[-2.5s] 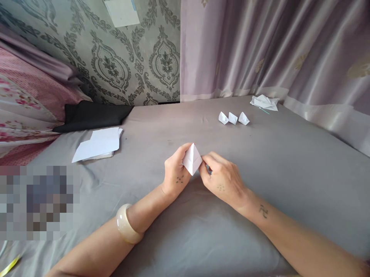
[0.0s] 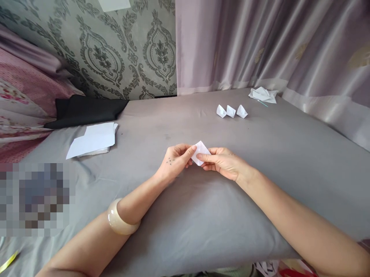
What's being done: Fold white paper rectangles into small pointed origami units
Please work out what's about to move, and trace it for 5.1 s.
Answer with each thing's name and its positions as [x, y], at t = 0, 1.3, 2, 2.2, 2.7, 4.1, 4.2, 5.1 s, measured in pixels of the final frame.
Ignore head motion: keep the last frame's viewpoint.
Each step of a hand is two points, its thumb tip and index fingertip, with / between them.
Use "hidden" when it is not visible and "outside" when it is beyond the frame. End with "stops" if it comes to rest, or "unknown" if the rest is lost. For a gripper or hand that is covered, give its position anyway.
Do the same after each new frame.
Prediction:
white folded origami paper: [200, 153] [192, 153] stops
left hand: [198, 147]/[198, 155] [188, 160]/[189, 157] [185, 154]/[187, 157] [185, 151]/[185, 154] [186, 151]/[182, 157] [174, 157]/[187, 155] [169, 154]/[183, 148] [186, 154]/[186, 157]
right hand: [196, 156]/[196, 157] [203, 155]/[192, 155] [200, 153]/[198, 157] [201, 151]/[200, 157] [198, 150]/[204, 157] [193, 160]/[189, 151] [193, 160]/[189, 153] [193, 148]/[191, 144]

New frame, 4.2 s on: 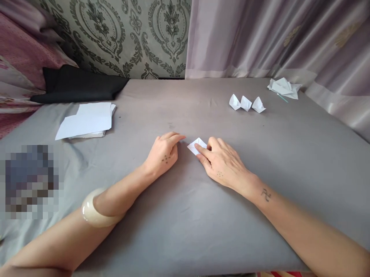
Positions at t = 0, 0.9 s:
left hand: [172, 146]/[188, 141] [191, 148]/[191, 151]
right hand: [200, 156]/[194, 146] [200, 143]/[197, 137]

